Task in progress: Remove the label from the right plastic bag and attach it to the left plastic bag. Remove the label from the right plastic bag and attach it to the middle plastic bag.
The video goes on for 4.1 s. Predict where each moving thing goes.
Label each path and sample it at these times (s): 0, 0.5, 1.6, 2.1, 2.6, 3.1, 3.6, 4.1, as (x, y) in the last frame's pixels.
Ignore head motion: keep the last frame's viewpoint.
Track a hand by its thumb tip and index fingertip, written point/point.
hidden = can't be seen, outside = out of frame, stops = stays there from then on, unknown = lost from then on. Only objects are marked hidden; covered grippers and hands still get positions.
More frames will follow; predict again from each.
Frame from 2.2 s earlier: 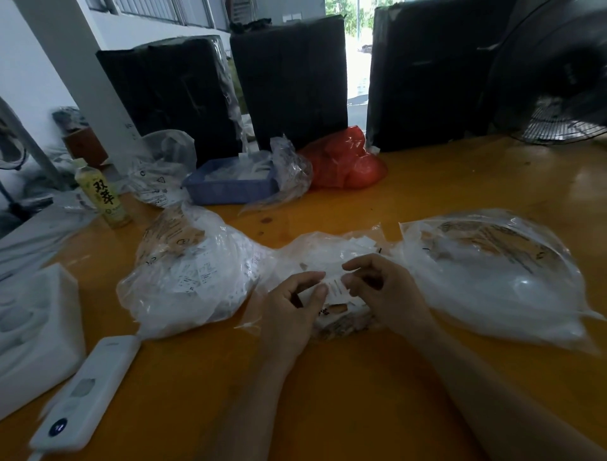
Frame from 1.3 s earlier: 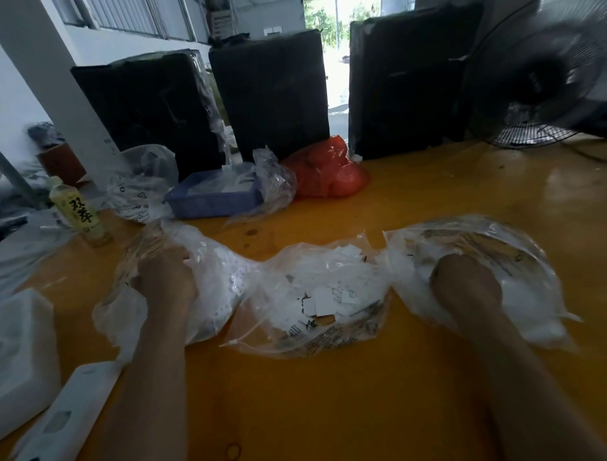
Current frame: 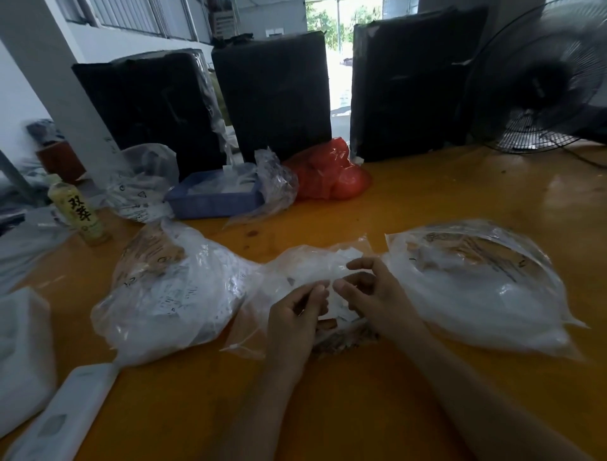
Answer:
small clear plastic pouch: (331, 294) (326, 301) (314, 299) (320, 297) (328, 298) stops
white printed label: hidden hidden hidden (347, 270) (339, 276) (338, 277) (337, 287) (333, 297)
left hand: (319, 282)/(328, 277) (314, 283)/(320, 284) (309, 291)/(304, 282) (315, 291)/(318, 284) (324, 288)/(328, 282) (321, 288)/(328, 280) (320, 289)/(328, 291) (324, 288)/(325, 285)
right hand: (336, 281)/(344, 270) (333, 286)/(332, 291) (342, 279)/(341, 288) (360, 265)/(359, 271) (350, 273)/(351, 268) (350, 273)/(350, 269) (347, 278)/(347, 273) (341, 284)/(341, 275)

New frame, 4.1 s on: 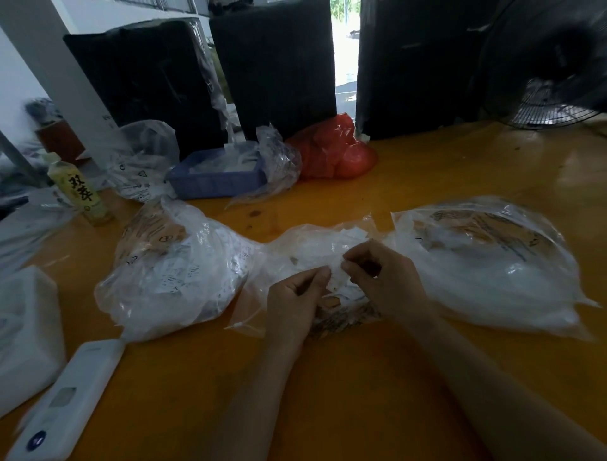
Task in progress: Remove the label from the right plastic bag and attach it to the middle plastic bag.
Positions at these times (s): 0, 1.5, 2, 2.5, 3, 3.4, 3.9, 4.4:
small clear plastic pouch: hidden hidden (397, 238) (337, 278) (332, 282) (310, 280) (315, 281) (319, 277)
left hand: (327, 266)/(328, 263) (175, 248)/(182, 235) (338, 262)/(338, 253) (333, 268)/(340, 267) (329, 266)/(330, 266) (312, 263)/(313, 266) (321, 274)/(316, 259) (315, 267)/(316, 260)
right hand: (345, 263)/(344, 254) (456, 249)/(445, 256) (407, 225)/(409, 212) (342, 267)/(342, 263) (338, 268)/(339, 272) (342, 267)/(343, 266) (350, 279)/(354, 269) (354, 262)/(355, 267)

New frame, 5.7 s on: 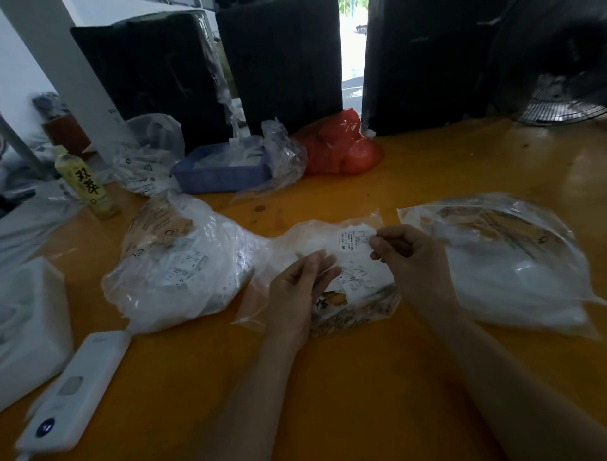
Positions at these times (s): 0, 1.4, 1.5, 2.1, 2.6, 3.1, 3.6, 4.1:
small clear plastic pouch: (328, 266) (342, 265) (335, 266) (191, 254) hidden hidden hidden hidden
white printed label: (356, 240) (343, 263) (335, 264) (191, 254) hidden hidden hidden hidden
small clear plastic pouch: hidden hidden hidden hidden hidden (445, 240) (366, 250) (335, 279)
left hand: (313, 254)/(324, 252) (332, 265)/(333, 254) (323, 260)/(322, 249) (192, 257)/(192, 246) (181, 243)/(189, 227) (304, 251)/(320, 248) (318, 264)/(324, 254) (332, 273)/(332, 263)
right hand: (372, 239)/(374, 235) (358, 253)/(358, 245) (367, 245)/(367, 237) (466, 257)/(456, 265) (466, 240)/(459, 259) (451, 228)/(451, 227) (372, 241)/(383, 239) (338, 273)/(343, 244)

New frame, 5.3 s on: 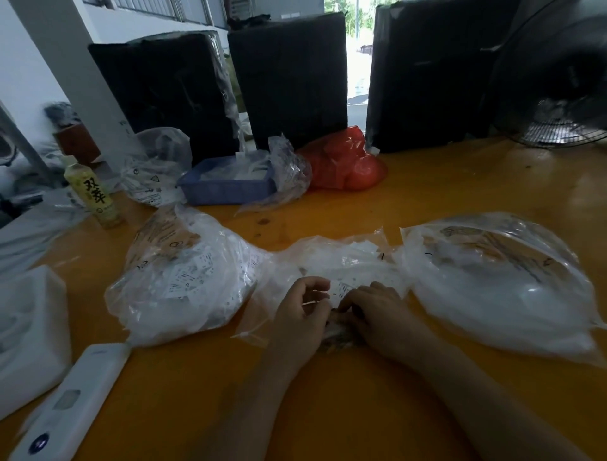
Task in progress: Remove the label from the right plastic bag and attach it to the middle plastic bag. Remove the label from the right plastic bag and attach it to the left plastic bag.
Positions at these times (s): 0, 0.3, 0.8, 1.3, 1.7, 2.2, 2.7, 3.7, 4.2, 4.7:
small clear plastic pouch: (324, 307) (339, 301) (330, 301) (324, 297) (321, 297) (322, 295) stops
left hand: (326, 295)/(330, 283) (357, 297)/(346, 280) (322, 283)/(328, 281) (321, 286)/(321, 280) (320, 287)/(317, 280) stops
right hand: (341, 309)/(336, 304) (358, 269)/(354, 263) (339, 287)/(336, 285) (352, 278)/(351, 279) (333, 304)/(340, 277) (333, 299)/(336, 282) (338, 295)/(342, 277) (352, 275)/(371, 243) (359, 271)/(357, 247) (348, 279)/(354, 249)

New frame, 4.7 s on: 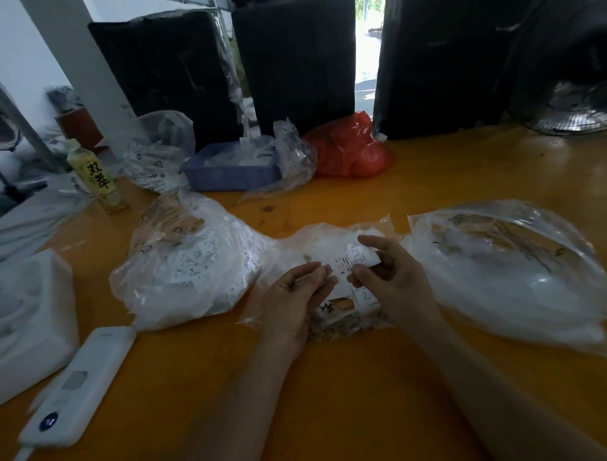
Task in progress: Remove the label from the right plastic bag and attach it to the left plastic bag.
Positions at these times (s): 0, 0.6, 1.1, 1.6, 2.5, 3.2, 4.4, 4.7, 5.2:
white printed label: (358, 258) (350, 273) (336, 282) (329, 276) hidden hidden hidden hidden hidden
small clear plastic pouch: hidden hidden hidden hidden hidden (367, 266) (322, 275) (327, 276) (338, 275)
left hand: (322, 271)/(321, 266) (324, 270)/(321, 267) (328, 269)/(324, 266) (329, 265)/(322, 257) (210, 249)/(211, 257) (371, 268)/(360, 256) (315, 256)/(320, 259) (328, 266)/(330, 268) (336, 266)/(338, 262)
right hand: (355, 267)/(361, 236) (349, 275)/(356, 248) (349, 271)/(351, 269) (351, 269)/(350, 261) (472, 256)/(460, 268) (366, 251)/(375, 260) (358, 284)/(364, 270) (359, 283)/(363, 274) (371, 253)/(376, 232)

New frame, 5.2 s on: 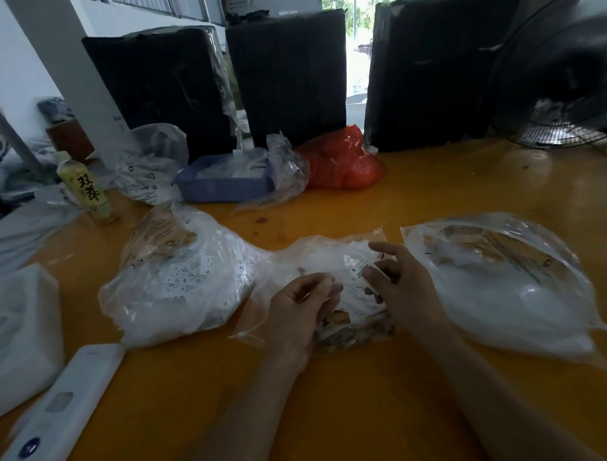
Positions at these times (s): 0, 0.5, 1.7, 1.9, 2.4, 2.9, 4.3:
small clear plastic pouch: (332, 288) (338, 291) (345, 298) (343, 294) (332, 298) (259, 243) hidden
white printed label: (366, 269) (364, 268) (353, 286) (346, 287) (332, 298) (259, 243) hidden
left hand: (330, 279)/(331, 275) (335, 276)/(335, 275) (339, 286)/(337, 279) (338, 286)/(335, 277) (327, 278)/(329, 273) (250, 249)/(243, 232) (334, 275)/(336, 266)
right hand: (365, 265)/(369, 245) (367, 265)/(361, 254) (351, 277)/(361, 244) (357, 277)/(362, 271) (340, 292)/(334, 279) (395, 251)/(393, 243) (401, 244)/(396, 244)

